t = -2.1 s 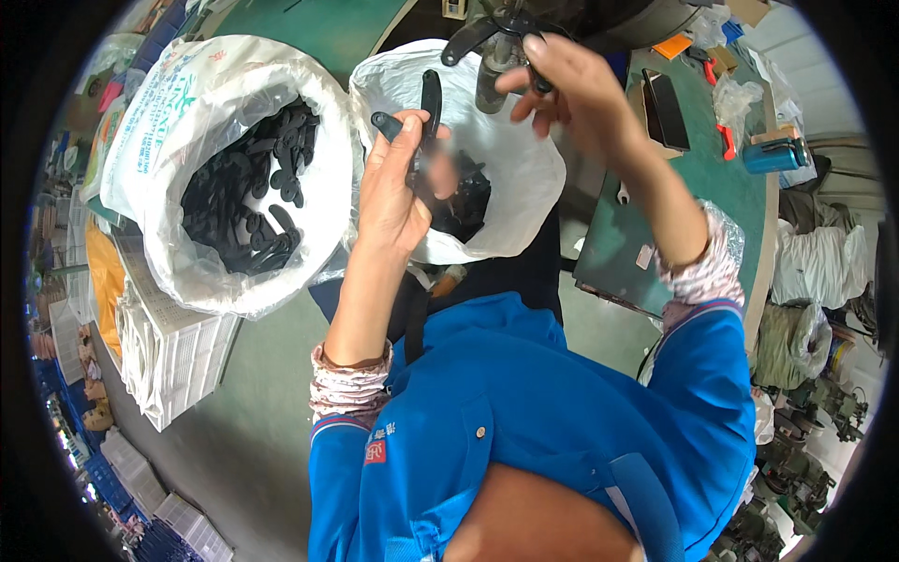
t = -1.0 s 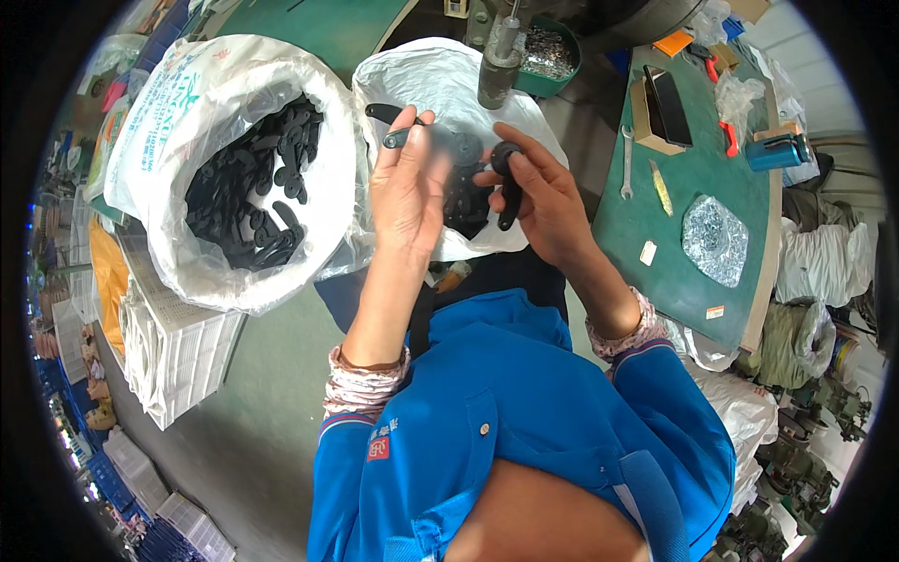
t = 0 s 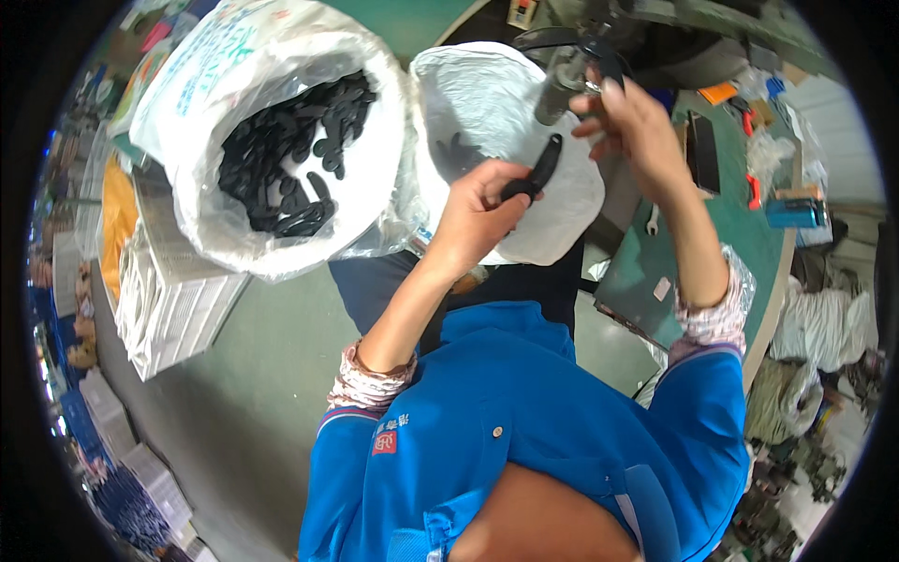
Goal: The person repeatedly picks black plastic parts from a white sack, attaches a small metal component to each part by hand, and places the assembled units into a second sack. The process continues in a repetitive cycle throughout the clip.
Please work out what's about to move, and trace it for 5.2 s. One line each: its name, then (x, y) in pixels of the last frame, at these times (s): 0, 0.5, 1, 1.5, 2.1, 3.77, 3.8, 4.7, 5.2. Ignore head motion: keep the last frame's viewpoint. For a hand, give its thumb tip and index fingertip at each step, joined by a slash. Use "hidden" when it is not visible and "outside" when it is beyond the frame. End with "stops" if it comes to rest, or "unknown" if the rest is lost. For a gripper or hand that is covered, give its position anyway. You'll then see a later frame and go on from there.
black plastic arm with round end: (537, 171) (543, 223) (513, 252) (501, 252) (544, 236) (623, 59) (623, 59) (617, 72) hidden
bunch of black plastic arms: hidden hidden hidden hidden (294, 166) (446, 136) (446, 136) (473, 154) (457, 174)
black plastic arm with round end: hidden hidden hidden hidden hidden (549, 16) (549, 15) (535, 30) hidden
black plastic hinged arm pair: hidden hidden hidden hidden hidden hidden hidden (590, 170) (577, 133)
left hand: (526, 200)/(530, 178) (339, 123)/(304, 109) (369, 132)/(344, 102) (372, 147)/(359, 115) (302, 156)/(288, 146) (451, 136)/(443, 107) (452, 137)/(443, 108) (493, 168)/(494, 154) (478, 162)/(471, 131)
right hand: (600, 97)/(583, 84) (569, 219)/(562, 210) (536, 246)/(529, 238) (524, 246)/(517, 239) (547, 259)/(532, 229) (612, 2)/(601, 20) (610, 1)/(600, 19) (591, 157)/(579, 139) (590, 137)/(574, 110)

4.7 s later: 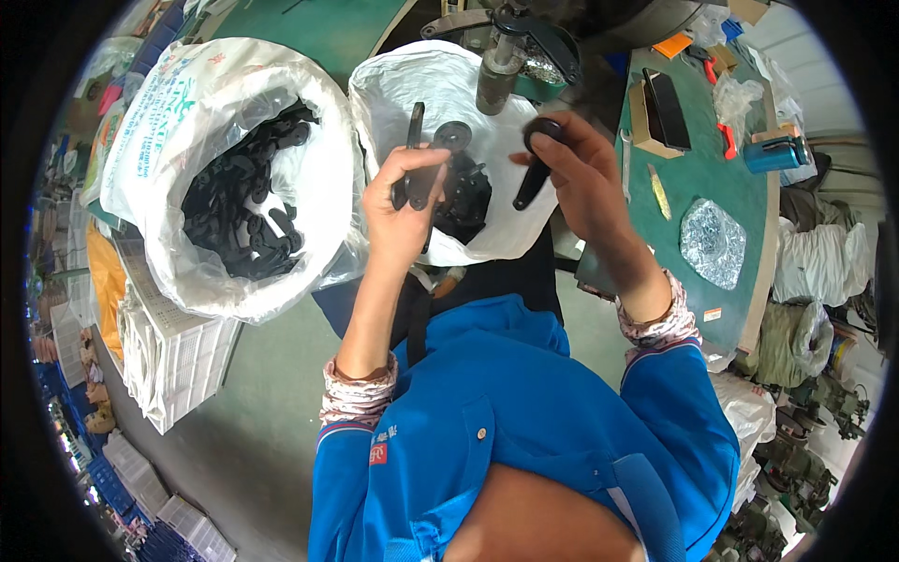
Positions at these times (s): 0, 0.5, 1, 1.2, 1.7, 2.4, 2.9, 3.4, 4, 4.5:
bunch of black plastic arms: (421, 162) (408, 185) (428, 186) (424, 188) (221, 204) (223, 220) (223, 221) (225, 224) (242, 225) hidden
black plastic hinged arm pair: (538, 157) (514, 123) (507, 31) (493, 37) stops
left hand: (444, 171)/(442, 158) (426, 170)/(416, 139) (441, 167)/(439, 131) (432, 175)/(445, 160) (219, 175)/(222, 177) (215, 198)/(216, 201) (215, 198)/(217, 201) (214, 203)/(215, 205) (224, 199)/(235, 200) (243, 192)/(260, 193)
right hand: (540, 143)/(526, 126) (532, 122)/(514, 97) (526, 27)/(508, 19) (554, 97)/(522, 97) (701, 236)/(702, 229) (678, 228)/(690, 214) (691, 216)/(693, 214) (706, 219)/(700, 219) (769, 215)/(758, 220) unknown

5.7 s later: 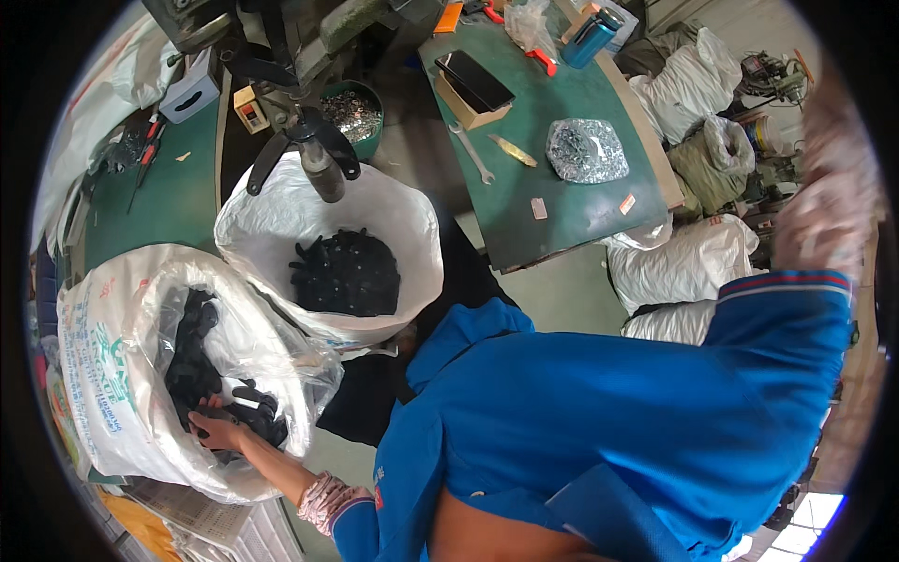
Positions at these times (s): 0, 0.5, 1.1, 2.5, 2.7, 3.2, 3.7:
bunch of black plastic arms: (211, 421) (206, 422) (208, 421) (209, 426) (211, 425) (219, 414) (196, 387)
left hand: (188, 408)/(192, 407) (184, 410)/(189, 404) (185, 410)/(194, 404) (187, 412)/(192, 409) (188, 412)/(194, 409) (195, 408)/(200, 403) (154, 392)/(162, 378)
right hand: outside (568, 167)/(572, 163) (572, 157)/(570, 153) (567, 141)/(570, 139) (578, 139)/(573, 143) (589, 134)/(589, 141) (595, 129)/(594, 134)

